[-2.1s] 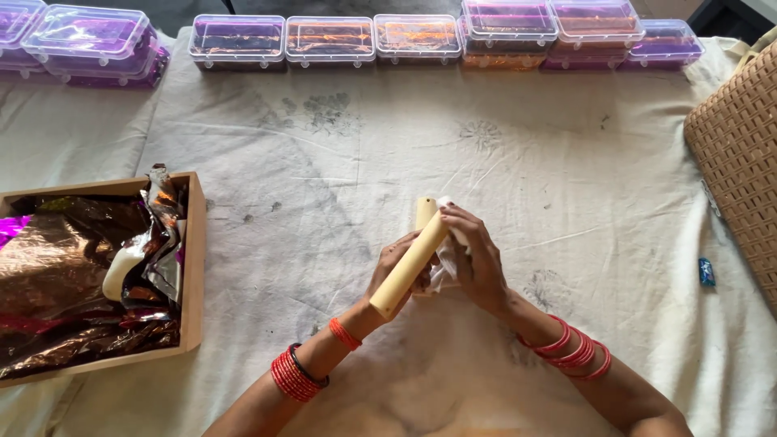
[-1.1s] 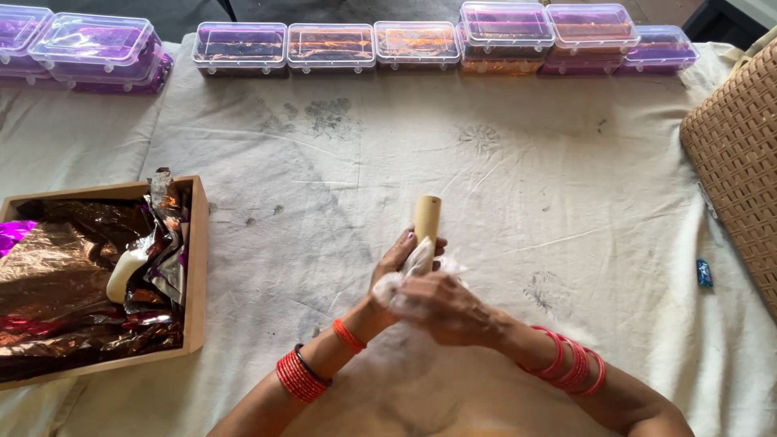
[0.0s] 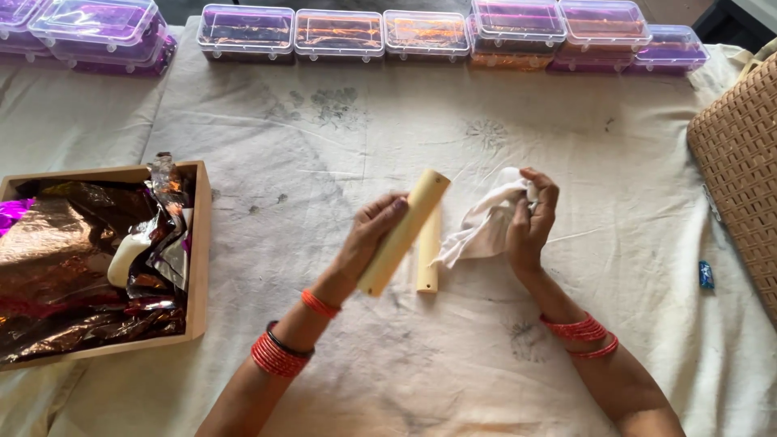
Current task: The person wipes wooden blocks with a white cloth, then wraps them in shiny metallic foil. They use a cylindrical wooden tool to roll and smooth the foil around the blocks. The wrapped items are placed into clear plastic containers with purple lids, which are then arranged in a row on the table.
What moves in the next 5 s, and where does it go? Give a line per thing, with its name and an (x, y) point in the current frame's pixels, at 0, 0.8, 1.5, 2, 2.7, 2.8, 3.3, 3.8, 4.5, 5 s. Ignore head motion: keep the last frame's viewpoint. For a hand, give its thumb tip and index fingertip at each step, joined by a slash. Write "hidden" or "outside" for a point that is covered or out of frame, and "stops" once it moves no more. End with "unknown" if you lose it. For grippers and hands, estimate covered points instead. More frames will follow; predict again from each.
pale wooden block with end holes: (403, 233) (380, 228) (357, 209) (355, 210) (355, 210) (355, 210) (355, 210) (355, 210) (355, 210) (367, 200)
pale wooden block with end holes: (429, 246) (429, 246) (429, 246) (429, 246) (429, 246) (429, 246) (429, 246) (429, 246) (412, 223) (386, 205)
white cloth: (492, 218) (527, 204) stops
copper and silver foil sheet: (69, 246) (69, 246) (69, 246) (69, 246) (76, 231) (74, 228) (31, 244) (158, 233) (291, 221) (289, 235)
left hand: (402, 212)/(418, 207) (392, 220)/(391, 195) (368, 203)/(364, 186) (150, 146)/(154, 139) (43, 205)/(18, 192) (41, 201)/(26, 183) outside outside (406, 249)/(402, 241) (395, 259)/(392, 248)
right hand: (521, 202)/(523, 175) (435, 239)/(431, 204) (427, 251)/(414, 218) (432, 238)/(420, 208) (433, 237)/(420, 209) (432, 237)/(419, 209) (431, 237)/(418, 209) (431, 235)/(417, 206) (398, 268)/(386, 239) (379, 256)/(363, 225)

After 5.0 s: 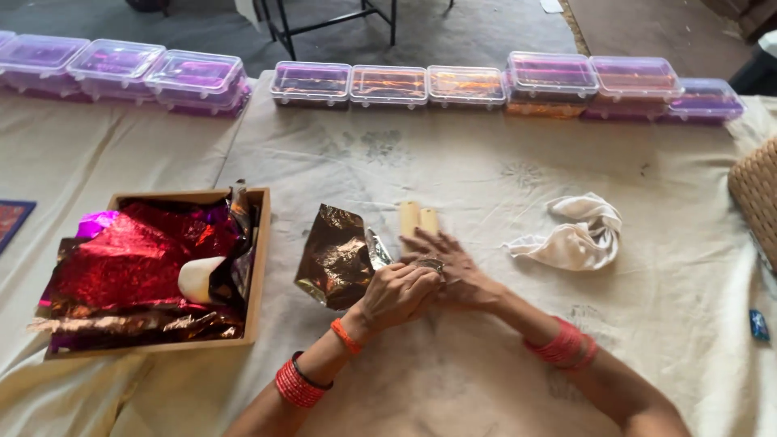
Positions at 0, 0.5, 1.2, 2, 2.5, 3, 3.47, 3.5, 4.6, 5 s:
pale wooden block with end holes: (410, 233) (588, 221) (594, 216) stops
pale wooden block with end holes: (429, 239) (601, 232) (607, 236) stops
white cloth: (578, 234) (648, 249) stops
copper and silver foil sheet: (342, 257) (353, 264) (553, 182) (473, 260) (463, 270) (484, 295) (495, 291) (496, 296) (481, 295) (489, 297)
left hand: (438, 288)/(436, 278) (445, 278)/(439, 273) (615, 182)/(631, 167) (487, 322)/(489, 310) (499, 256)/(499, 229) (536, 282)/(515, 232) (544, 311)/(549, 259) (545, 311)/(547, 258) (513, 268)/(509, 228) (501, 271)/(498, 238)
right hand: (419, 287)/(406, 255) (552, 240)/(566, 221) (554, 234)/(566, 205) (506, 284)/(501, 249) (509, 281)/(501, 257) (531, 242)/(528, 213) (541, 230)/(541, 214) (541, 231)/(541, 213) (531, 381)/(511, 337) (592, 245)/(574, 224)

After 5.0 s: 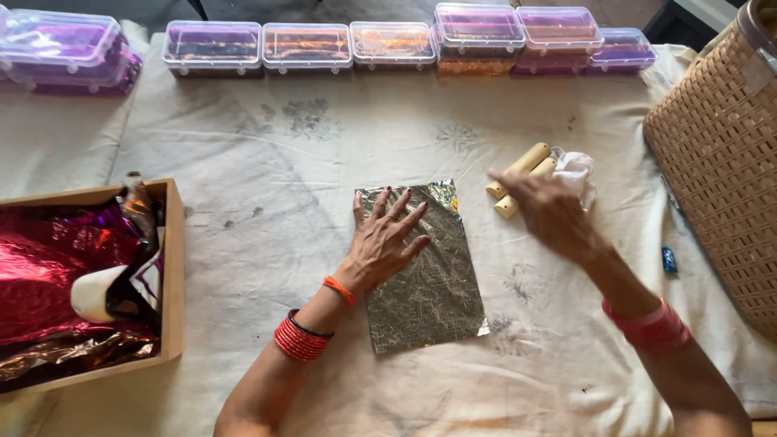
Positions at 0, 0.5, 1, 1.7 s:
pale wooden block with end holes: (518, 170) (517, 173) (495, 158) (418, 198)
right hand: (513, 200)/(496, 181) (525, 173)/(507, 163) (498, 168)/(502, 150) (425, 212)/(418, 207)

